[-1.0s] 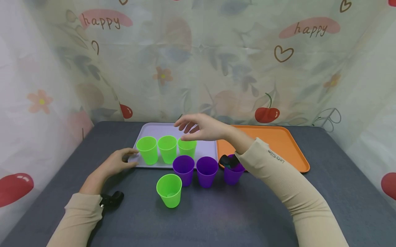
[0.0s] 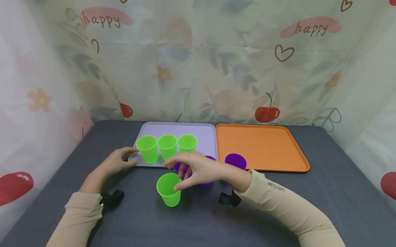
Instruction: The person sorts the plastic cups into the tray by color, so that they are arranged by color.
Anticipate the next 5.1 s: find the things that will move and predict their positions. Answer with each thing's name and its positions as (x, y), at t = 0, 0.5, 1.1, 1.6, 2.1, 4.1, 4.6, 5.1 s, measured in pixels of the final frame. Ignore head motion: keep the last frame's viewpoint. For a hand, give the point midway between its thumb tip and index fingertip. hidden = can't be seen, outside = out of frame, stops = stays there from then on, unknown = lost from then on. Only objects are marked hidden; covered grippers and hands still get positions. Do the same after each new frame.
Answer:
green plastic cup: (170, 189) (170, 189) (170, 190) (171, 185) (175, 177) (205, 140) (210, 134) (212, 131)
right hand: (171, 176) (169, 184) (169, 184) (172, 178) (175, 169) (206, 134) (210, 126) (212, 123)

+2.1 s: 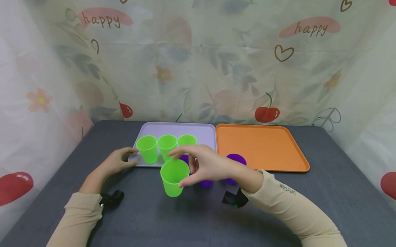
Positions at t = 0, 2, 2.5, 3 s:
green plastic cup: (174, 177) (205, 140) (210, 134) (212, 131)
right hand: (175, 170) (206, 134) (210, 127) (212, 123)

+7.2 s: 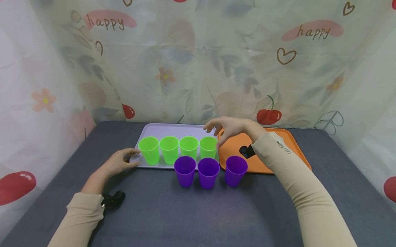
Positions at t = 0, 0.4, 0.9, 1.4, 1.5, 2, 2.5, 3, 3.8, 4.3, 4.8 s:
right hand: (210, 137) (226, 126) (256, 131) (282, 143) (287, 146) (298, 161) (297, 166) stops

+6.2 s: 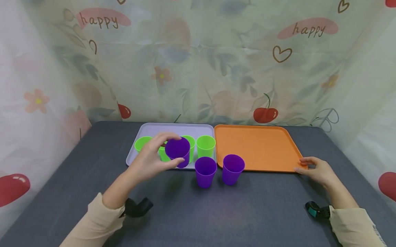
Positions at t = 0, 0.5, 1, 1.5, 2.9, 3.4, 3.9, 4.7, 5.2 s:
purple plastic cup: (178, 152) (191, 137) (206, 127) (220, 131) (231, 142) (231, 146) stops
left hand: (183, 149) (194, 136) (209, 126) (222, 130) (233, 139) (232, 143) (233, 144) (225, 141) (216, 156)

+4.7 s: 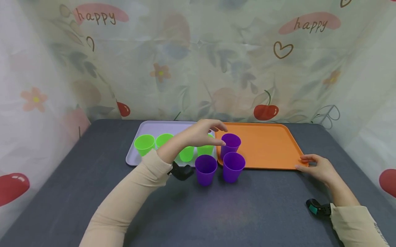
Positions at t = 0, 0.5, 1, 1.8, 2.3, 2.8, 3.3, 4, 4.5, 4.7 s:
purple plastic cup: (206, 170) (206, 170) (206, 170) (205, 170) (206, 170) (206, 168) (206, 166) (207, 159) (210, 152) (212, 148)
left hand: (225, 138) (216, 153) (209, 162) (207, 163) (207, 164) (207, 162) (207, 159) (208, 152) (210, 147) (212, 144)

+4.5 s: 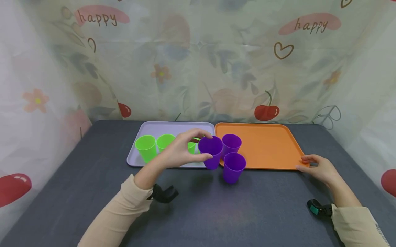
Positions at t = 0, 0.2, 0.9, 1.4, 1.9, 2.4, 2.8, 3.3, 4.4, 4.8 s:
purple plastic cup: (211, 152) (213, 149) (222, 140) (235, 132) (248, 133) (252, 134) (252, 136) (253, 140) (252, 147) (252, 148)
left hand: (211, 147) (212, 145) (221, 135) (233, 128) (246, 131) (250, 132) (251, 134) (251, 137) (252, 144) (251, 145)

